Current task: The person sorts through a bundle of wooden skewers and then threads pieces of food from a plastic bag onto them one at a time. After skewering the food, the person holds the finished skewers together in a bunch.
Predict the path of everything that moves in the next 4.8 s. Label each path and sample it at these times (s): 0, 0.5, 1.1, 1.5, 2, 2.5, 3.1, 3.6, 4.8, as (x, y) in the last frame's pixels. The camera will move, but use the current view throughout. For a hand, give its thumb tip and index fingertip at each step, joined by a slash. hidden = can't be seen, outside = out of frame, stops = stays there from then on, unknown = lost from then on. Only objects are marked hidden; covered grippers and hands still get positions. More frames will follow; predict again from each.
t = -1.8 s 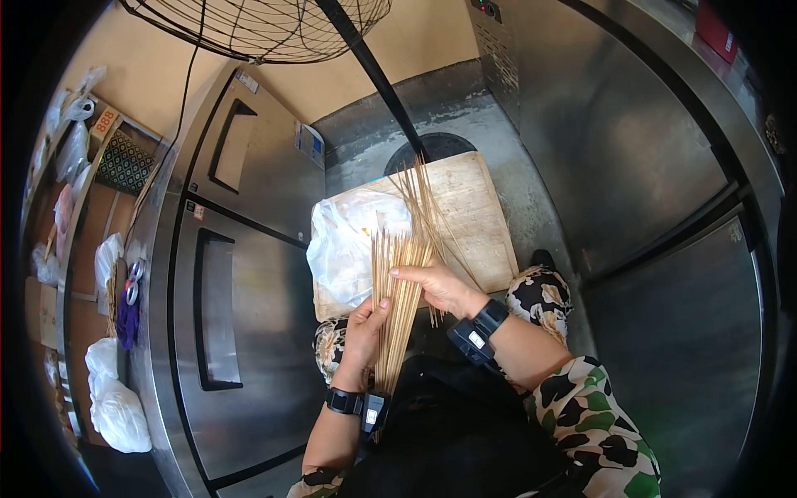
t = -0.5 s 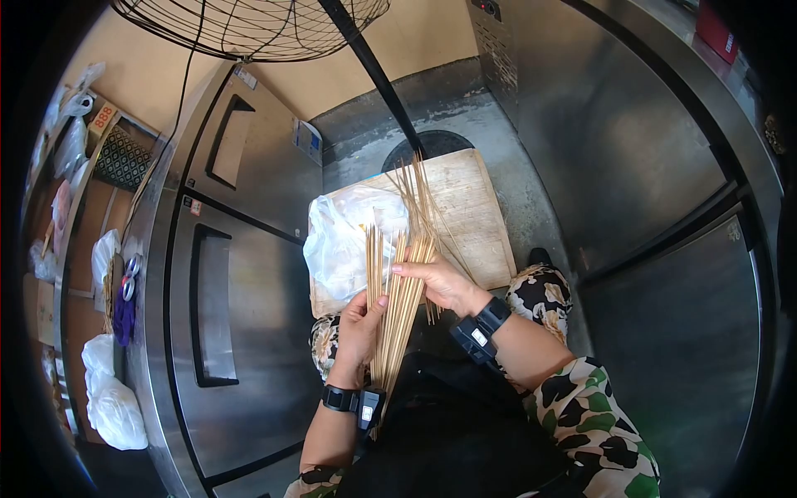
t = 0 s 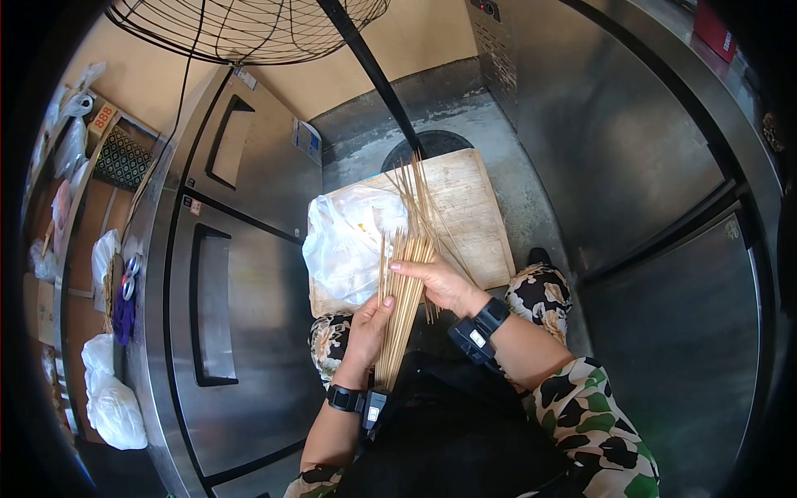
thick bundle of wooden skewers: (401, 311) (403, 311) (402, 312) (403, 311) (404, 311) (405, 312) (406, 313) (406, 319) (315, 323)
left hand: (390, 299)/(403, 294) (387, 299)/(387, 298) (380, 296)/(390, 296) (387, 296)/(401, 296) (389, 297)/(398, 293) (389, 299)/(396, 293) (388, 301)/(399, 296) (390, 306)/(399, 293) (304, 295)/(313, 289)
right hand: (395, 265)/(388, 257) (397, 263)/(393, 255) (397, 261)/(397, 258) (397, 265)/(396, 259) (398, 263)/(396, 260) (398, 265)/(399, 259) (399, 265)/(398, 260) (400, 265)/(399, 262) (421, 304)/(414, 304)

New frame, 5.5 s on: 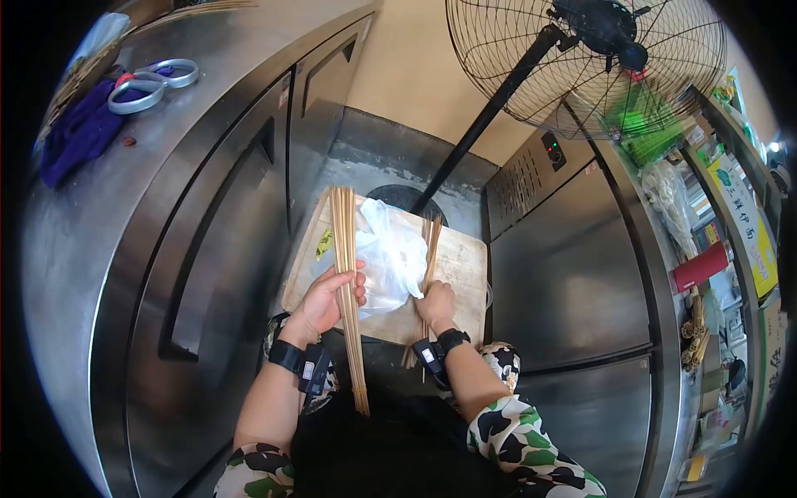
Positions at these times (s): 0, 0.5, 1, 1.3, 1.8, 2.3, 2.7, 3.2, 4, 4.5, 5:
thick bundle of wooden skewers: (349, 303) (348, 299) (341, 298) (347, 298) (349, 303) (348, 299) (344, 298) (358, 307) (329, 295) (332, 284) (323, 301)
thin bunch of wooden skewers: (427, 284) (438, 288) (446, 294) (442, 299) (450, 303) (430, 294) (448, 312) (387, 339) (424, 293) (220, 10) (190, 13)
left hand: (351, 273)/(363, 266) (355, 273)/(364, 265) (345, 266)/(349, 259) (353, 265)/(356, 259) (360, 271)/(364, 267) (358, 269)/(362, 266) (356, 268)/(358, 265) (373, 277)/(391, 276) (349, 283)/(359, 270) (353, 297)/(362, 286) (337, 286)/(344, 283)
right hand: (416, 292)/(434, 288) (431, 304)/(439, 302) (442, 311)/(449, 309) (441, 316)/(449, 314) (441, 306)/(442, 309) (431, 315)/(435, 318) (441, 323)/(442, 329) (385, 379)/(377, 377) (446, 372)/(436, 368) (143, 30)/(177, 27) unknown

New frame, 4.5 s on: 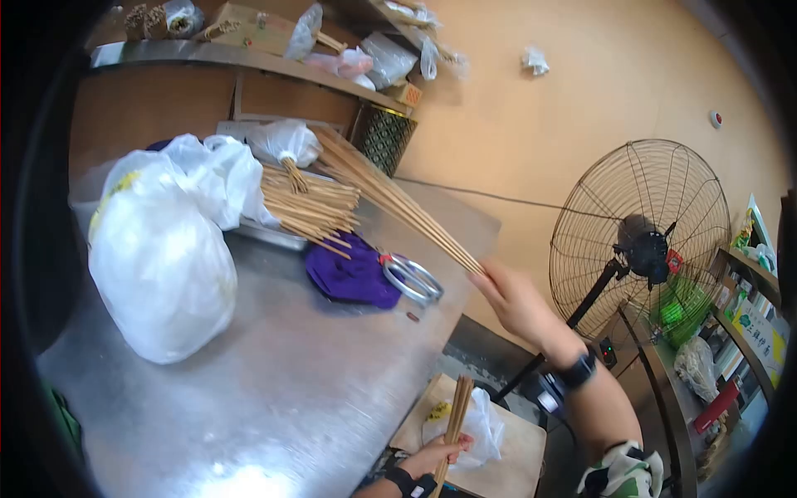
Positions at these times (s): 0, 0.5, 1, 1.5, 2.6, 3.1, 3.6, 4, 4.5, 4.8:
thick bundle of wooden skewers: (452, 436) (443, 445) (464, 460) (526, 456) (533, 448) (573, 461) (543, 481) (575, 477) outside outside
thin bunch of wooden skewers: (408, 209) (375, 188) (375, 188) (375, 188) (375, 188) (375, 188) (375, 188) (375, 188) (375, 188) hidden
white plastic bag of food: (473, 427) (473, 427) (473, 427) (473, 427) (474, 431) (494, 449) (493, 451) (483, 454) stops
yellow food piece: hidden hidden hidden hidden hidden hidden hidden hidden (486, 467) (487, 488)
left hand: (467, 446)/(472, 441) (458, 437)/(461, 436) (481, 447)/(482, 451) (539, 452)/(537, 444) (464, 460)/(461, 450) (452, 451)/(459, 450) (508, 463)/(516, 462) (475, 468)/(478, 459) (485, 460)/(487, 459) (492, 487)/(490, 485)
right hand: (475, 278)/(481, 283) (450, 236)/(455, 216) outside (511, 483)/(509, 480) (527, 465)/(526, 464) (563, 469)/(561, 469) (530, 495)/(532, 497) (568, 490)/(558, 491) outside outside

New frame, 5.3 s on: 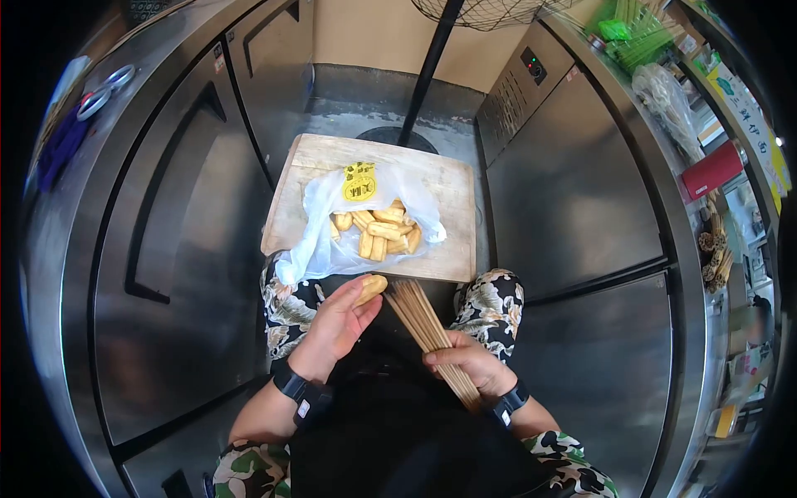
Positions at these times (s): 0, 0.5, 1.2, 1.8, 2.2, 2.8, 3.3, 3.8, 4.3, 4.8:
yellow food piece: (369, 290) (367, 287) (372, 286) (378, 288) (369, 277) (375, 281) (399, 305) (407, 314) (402, 318) (386, 318)
yellow food piece: hidden hidden hidden hidden hidden hidden hidden hidden (361, 243) (361, 274)
left hand: (357, 283)/(369, 279) (360, 286)/(365, 272) (379, 295)/(376, 270) (389, 298)/(384, 276) (369, 279)/(369, 264) (376, 283)/(376, 269) (405, 311)/(406, 293) (364, 229)/(368, 214) (357, 261)/(358, 257) (362, 285)/(361, 266)
right hand: (426, 359)/(423, 355) (425, 358)/(423, 355) (422, 355)/(422, 352) (422, 349)/(422, 344) (417, 354)/(422, 347) (416, 351)/(417, 340) (419, 342)/(420, 330) (430, 339)/(420, 333) (429, 348)/(420, 328) (415, 344)/(413, 331)

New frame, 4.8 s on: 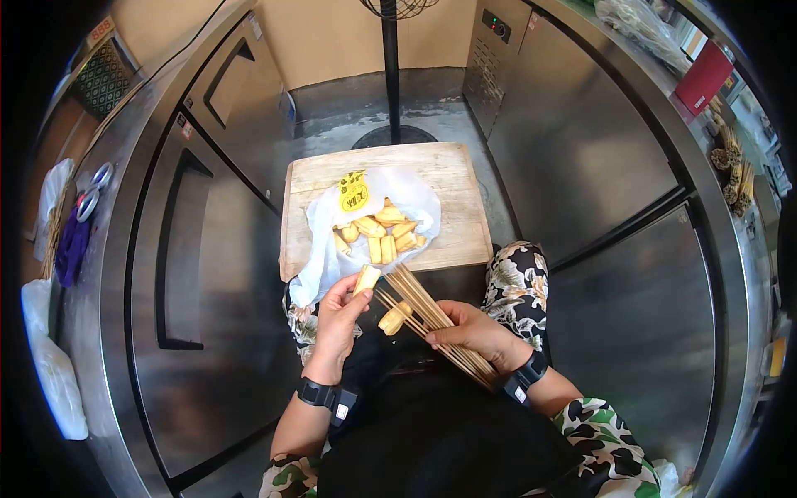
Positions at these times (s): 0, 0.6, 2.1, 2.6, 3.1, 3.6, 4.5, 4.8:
yellow food piece: (395, 319) (397, 312) (402, 308) (403, 304) (399, 306) (395, 313) hidden hidden
yellow food piece: hidden hidden hidden (372, 247) (361, 278) (366, 284) (372, 287) (389, 291)
left hand: (369, 292)/(366, 274) (376, 296)/(367, 274) (371, 264)/(373, 257) (375, 252)/(364, 246) (349, 285)/(357, 261) (380, 294)/(370, 267) (362, 286)/(366, 275) (387, 293)/(388, 281)

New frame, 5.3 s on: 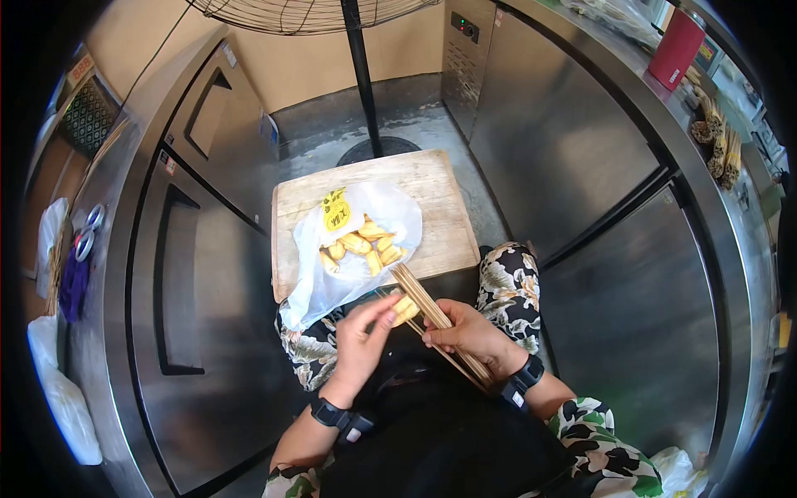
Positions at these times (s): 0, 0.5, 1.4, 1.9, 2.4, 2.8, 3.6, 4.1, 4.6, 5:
thick bundle of wooden skewers: (442, 325) (443, 329) (432, 333) (434, 332) (443, 330) (440, 329) (430, 336) (437, 331) (438, 329) (428, 335)
yellow food piece: hidden hidden (356, 304) (392, 326) (399, 319) (399, 322) (390, 329) hidden hidden hidden
yellow food piece: hidden hidden hidden hidden hidden (363, 258) (357, 310) (399, 320) (399, 321) (390, 330)
yellow food piece: hidden hidden hidden hidden hidden hidden (325, 263) (325, 263) (320, 252) (330, 284)
left hand: (391, 311)/(391, 297) (379, 267)/(364, 262) (347, 306)/(352, 291) (387, 335)/(389, 318) (389, 264)/(383, 244) (366, 265)/(366, 252) (350, 315)/(350, 298) (357, 284)/(361, 279) (324, 266)/(323, 252) (320, 287)/(323, 272)
right hand: (424, 338)/(428, 325) (433, 339)/(425, 328) (415, 352)/(417, 338) (417, 350)/(419, 337) (433, 336)/(423, 327) (427, 344)/(424, 331) (413, 354)/(414, 341) (422, 340)/(419, 329) (427, 342)/(418, 330) (413, 351)/(412, 340)

